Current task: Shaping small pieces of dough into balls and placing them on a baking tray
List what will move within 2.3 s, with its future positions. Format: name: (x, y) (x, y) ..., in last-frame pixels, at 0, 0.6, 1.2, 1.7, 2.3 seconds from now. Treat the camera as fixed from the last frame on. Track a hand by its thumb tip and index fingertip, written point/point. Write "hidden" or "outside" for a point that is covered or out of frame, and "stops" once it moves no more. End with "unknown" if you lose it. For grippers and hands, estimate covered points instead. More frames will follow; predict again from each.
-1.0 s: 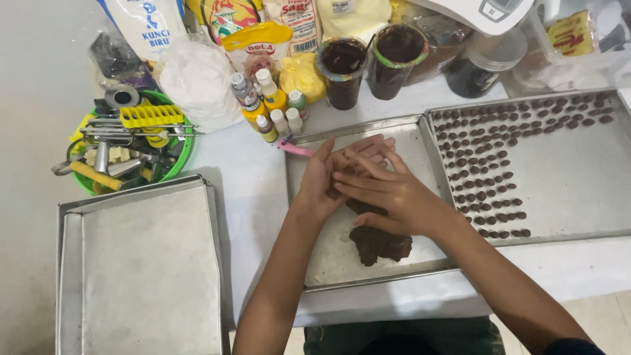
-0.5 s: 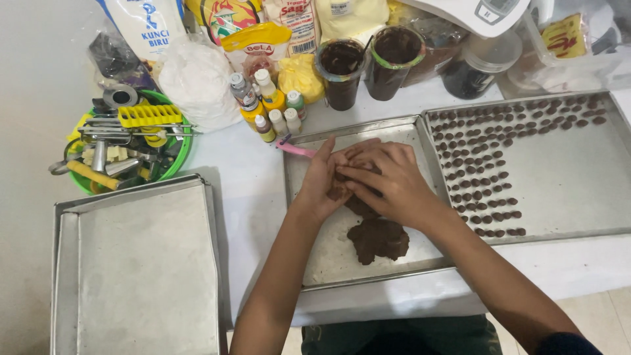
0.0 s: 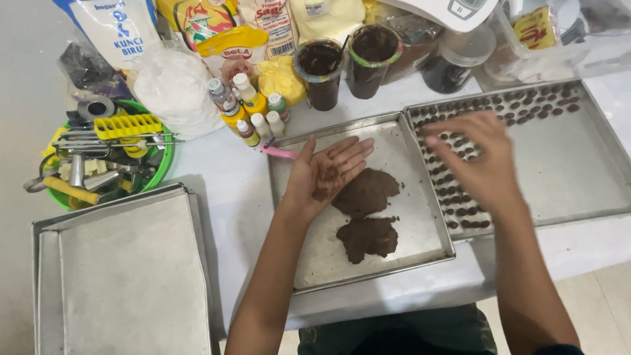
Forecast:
small brown dough ball: (424, 134) (499, 134) stops
right hand: (430, 141)/(430, 127) (502, 141)/(503, 135) (504, 143)/(508, 141) (435, 190)/(428, 164) (393, 203)/(388, 186)

